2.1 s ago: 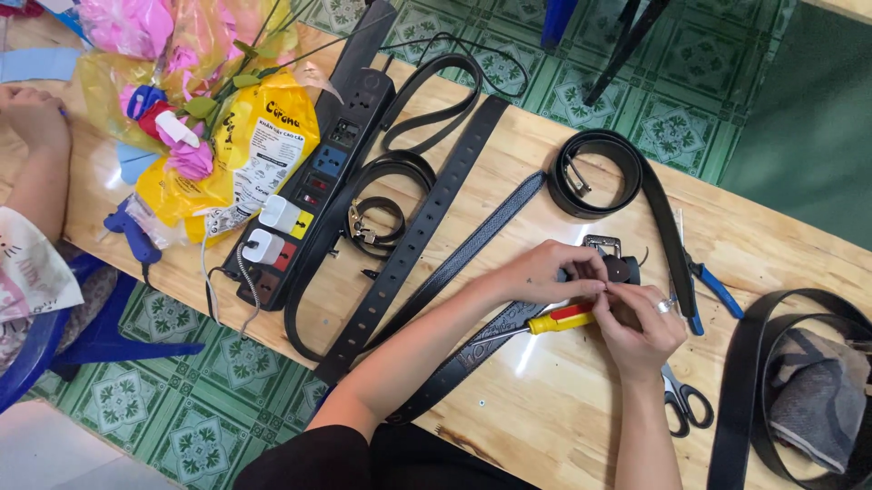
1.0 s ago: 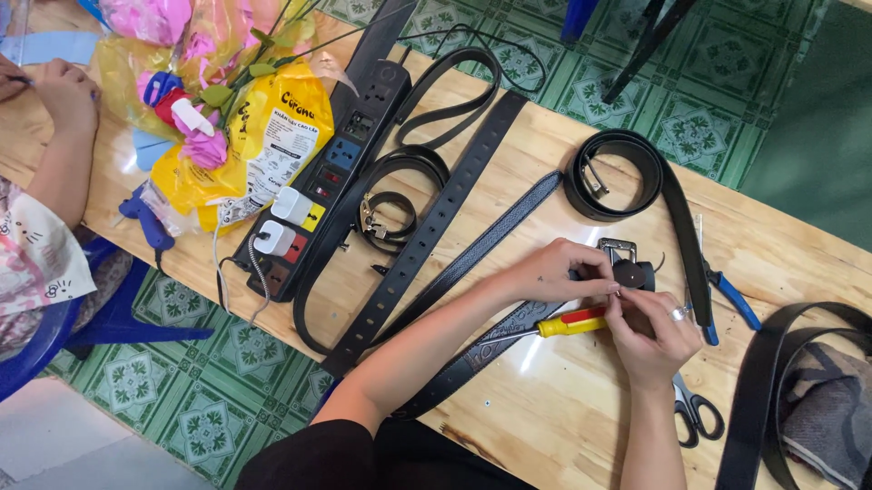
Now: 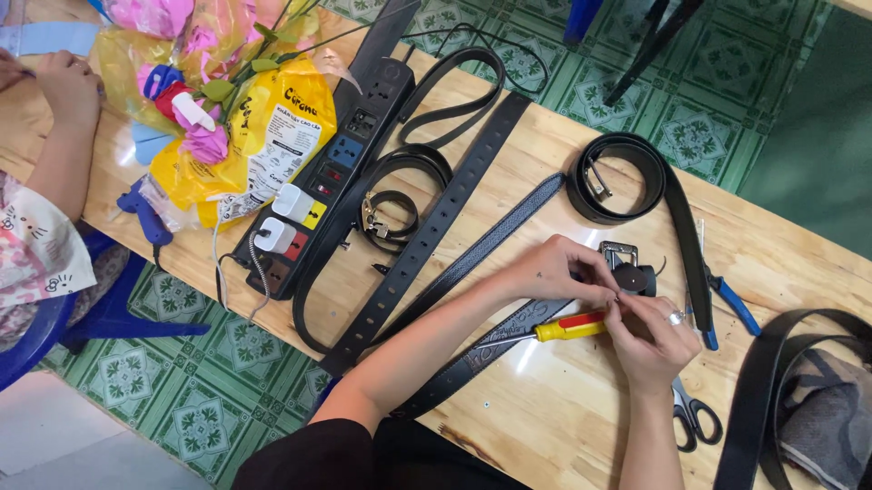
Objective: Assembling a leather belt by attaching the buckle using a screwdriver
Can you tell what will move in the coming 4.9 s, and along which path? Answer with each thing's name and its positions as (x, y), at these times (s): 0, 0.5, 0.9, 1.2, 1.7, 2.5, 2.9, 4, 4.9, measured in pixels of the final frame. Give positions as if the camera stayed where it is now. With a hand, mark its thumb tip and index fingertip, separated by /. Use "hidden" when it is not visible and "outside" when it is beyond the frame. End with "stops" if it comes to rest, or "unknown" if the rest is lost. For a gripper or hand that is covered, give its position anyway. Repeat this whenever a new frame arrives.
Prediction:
small metal screw: (617, 295) (617, 290) (618, 292) (617, 294) (611, 296) (627, 295) (630, 296) (626, 291) (597, 240)
left hand: (611, 304)/(617, 295) (610, 295)/(613, 287) (612, 297)/(618, 288) (612, 302)/(619, 288) (607, 306)/(612, 292) (616, 310)/(626, 289) (613, 309)/(624, 292) (616, 300)/(624, 282) (591, 241)/(605, 219)
right hand: (614, 293)/(616, 296) (614, 290)/(616, 294) (616, 289)/(621, 291) (613, 291)/(618, 296) (607, 295)/(612, 299) (621, 293)/(631, 297) (625, 296)/(632, 299) (629, 292)/(630, 291) (652, 290)/(652, 287)

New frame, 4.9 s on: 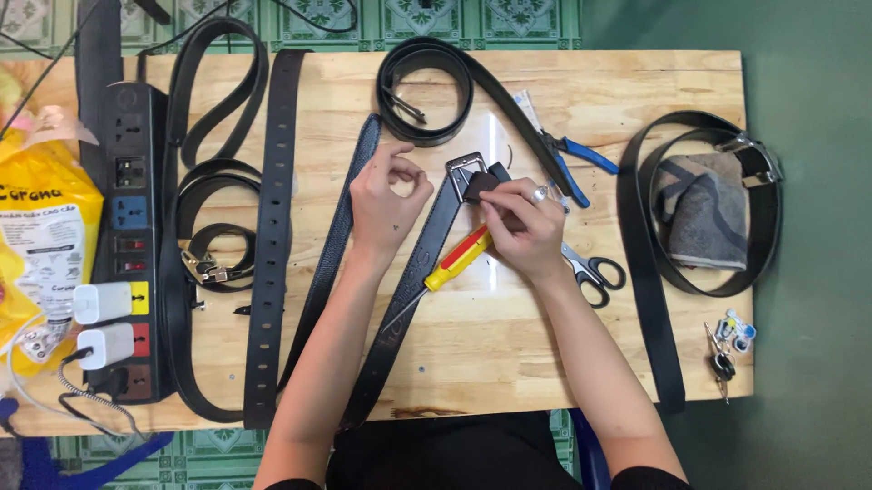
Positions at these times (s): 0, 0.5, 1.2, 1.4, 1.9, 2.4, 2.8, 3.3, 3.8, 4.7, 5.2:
black leather belt strap with embossed lettering: (401, 306) (401, 306) (404, 301) (404, 304) (407, 303) (407, 307) (405, 301) (412, 288) stops
metal buckle with leather tab: (473, 177) (472, 178) (471, 178) (469, 179) (478, 184) (490, 175) (490, 176) (491, 176) (502, 168) (494, 162) (481, 167)
left hand: (418, 177)/(413, 151) (410, 169)/(412, 160) (469, 211)/(453, 180) (462, 210)/(447, 178) (452, 218)/(433, 177) (439, 214)/(423, 180) (432, 214)/(415, 169) (439, 215)/(437, 178) (448, 201)/(444, 170) (465, 206)/(460, 168) (468, 209)/(461, 176)
right hand: (484, 199)/(481, 197) (503, 199)/(489, 170) (485, 196)/(479, 189) (478, 196)/(474, 194) (478, 202)/(463, 202) (484, 201)/(477, 195) (489, 206)/(474, 194) (484, 201)/(472, 191) (502, 189)/(493, 181) (498, 162)/(498, 160) (486, 165)/(488, 163)

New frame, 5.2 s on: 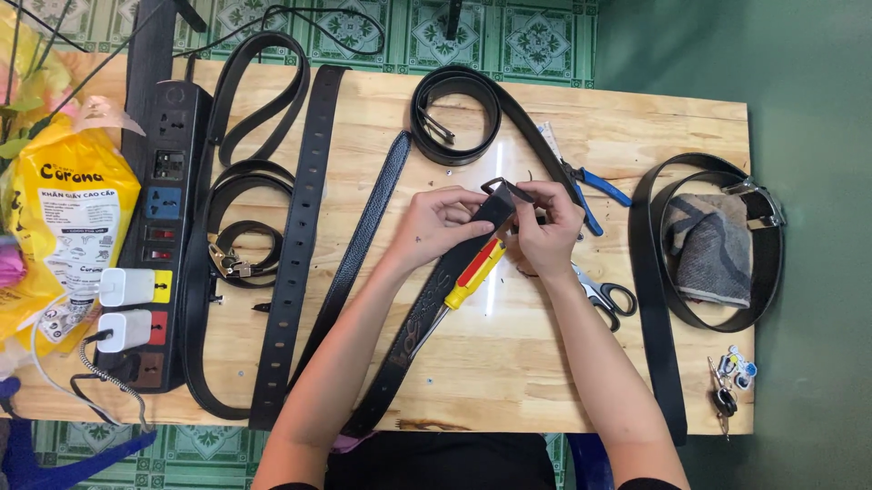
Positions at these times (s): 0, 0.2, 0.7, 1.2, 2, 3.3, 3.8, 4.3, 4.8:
metal buckle with leather tab: (505, 191) (503, 190) (500, 192) (498, 194) (498, 195) (493, 197) stops
left hand: (494, 228)/(490, 197) (494, 230)/(488, 197) (494, 230)/(488, 203) (495, 230)/(490, 199) (453, 189)/(460, 179) (464, 188)/(462, 193) (463, 206)/(463, 196) (472, 211)/(480, 204) (473, 216)/(479, 205)
right hand: (517, 188)/(519, 187) (515, 189)/(517, 189) (510, 194)/(515, 191) (511, 198)/(513, 191) (501, 203)/(510, 189) (496, 202)/(509, 188) stops

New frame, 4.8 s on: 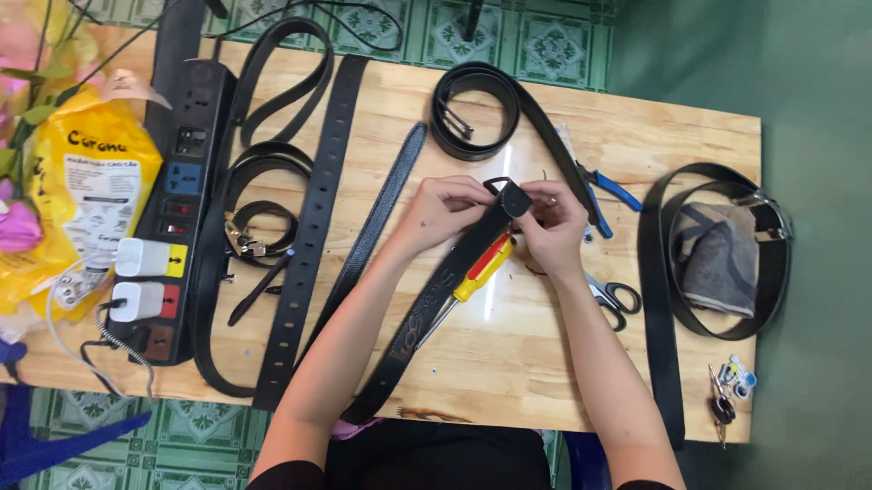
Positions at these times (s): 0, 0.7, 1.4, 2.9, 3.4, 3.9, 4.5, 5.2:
black leather belt strap with embossed lettering: (431, 299) (428, 300) (427, 298) (430, 301) (403, 291) (397, 287) (402, 285) (408, 284)
metal buckle with leather tab: (508, 195) (506, 194) (505, 192) (511, 197) (440, 162) (422, 152) (435, 153) (450, 157)
left hand: (490, 209)/(497, 199) (488, 210)/(498, 189) (499, 219)/(501, 192) (501, 200)/(507, 192) (444, 192)/(439, 172) (427, 179)/(422, 159) (434, 179)/(429, 161) (443, 184)/(433, 177)
right hand: (511, 200)/(524, 185) (505, 200)/(520, 185) (505, 201)/(519, 184) (513, 199)/(524, 191) (513, 201)/(515, 199) (465, 253)/(456, 216) (454, 255)/(450, 210) (468, 233)/(462, 210)

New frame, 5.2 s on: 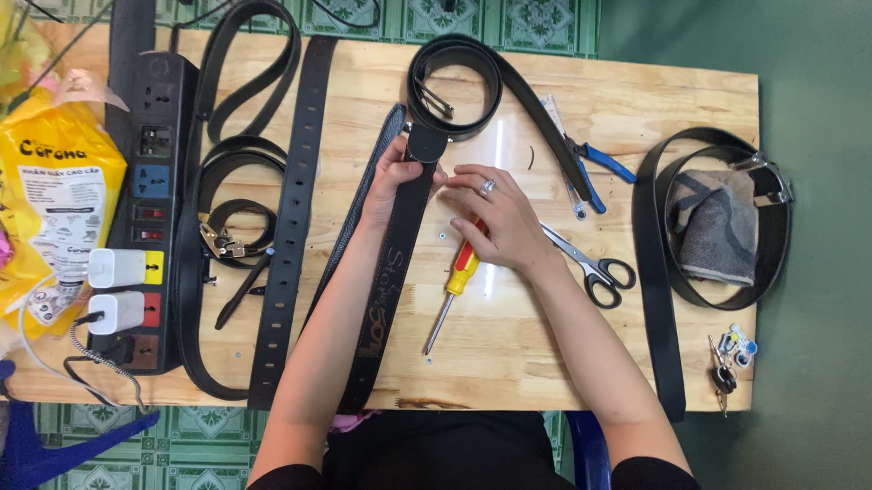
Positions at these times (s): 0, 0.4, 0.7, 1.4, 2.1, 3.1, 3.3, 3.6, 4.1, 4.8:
black leather belt strap with embossed lettering: (392, 276) (392, 278) (399, 271) (397, 269) (411, 284) (416, 282) (419, 280) (418, 276) (409, 288) (420, 284)
metal buckle with leather tab: (426, 140) (438, 141) (443, 143) (442, 145) (475, 163) (474, 174) (476, 170) (469, 162) (472, 168) hidden
small metal screw fastener: hidden (459, 195) (462, 195) (455, 185) (490, 171) (493, 168) (494, 171) (498, 166) (489, 221) (472, 379)
left hand: (422, 169)/(411, 163) (432, 169)/(416, 163) (435, 170)/(419, 163) (435, 169)/(421, 165) (469, 185)/(474, 173) (470, 196)/(475, 172) (467, 197)/(473, 172) (466, 185)/(463, 163) (465, 193)/(467, 171) (468, 199)/(462, 185)
right hand: (450, 220)/(442, 196) (485, 196)/(459, 197) (488, 192)/(464, 198) (479, 188)/(456, 191) (486, 174)/(480, 175) (498, 172)/(493, 168) (500, 172)/(496, 170) (503, 169)/(500, 173) (489, 225)/(488, 224) (473, 381)/(478, 372)

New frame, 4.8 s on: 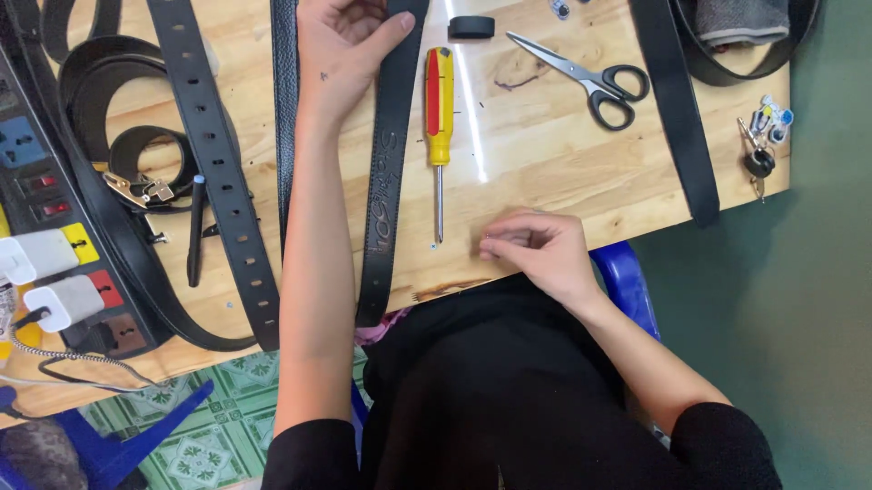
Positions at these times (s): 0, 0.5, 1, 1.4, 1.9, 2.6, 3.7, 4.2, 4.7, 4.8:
black leather belt strap with embossed lettering: (387, 157) (391, 155) (390, 153) (386, 152) (385, 153) (379, 157) (377, 180) (383, 169) (383, 180) (384, 180)
yellow and red screwdriver: (439, 133) (439, 133) (439, 133) (439, 133) (437, 132) (510, 170) outside outside stops
small metal screw fastener: (481, 245) (452, 258) (435, 263) (435, 251) hidden hidden hidden hidden hidden hidden
left hand: (409, 20)/outside (412, 17)/(393, 1) (410, 15)/(393, 2) (408, 16)/(390, 5) (407, 17)/(389, 6) (395, 9)/outside (416, 54)/(428, 25) (439, 40)/(436, 18) (436, 45)/(434, 27) (437, 45)/(435, 28)
right hand: (483, 247)/(485, 236) (449, 263)/(450, 256) (433, 268)/(440, 266) (435, 254)/(442, 256) (430, 207)/(464, 203) (443, 215)/(461, 203) outside outside outside outside

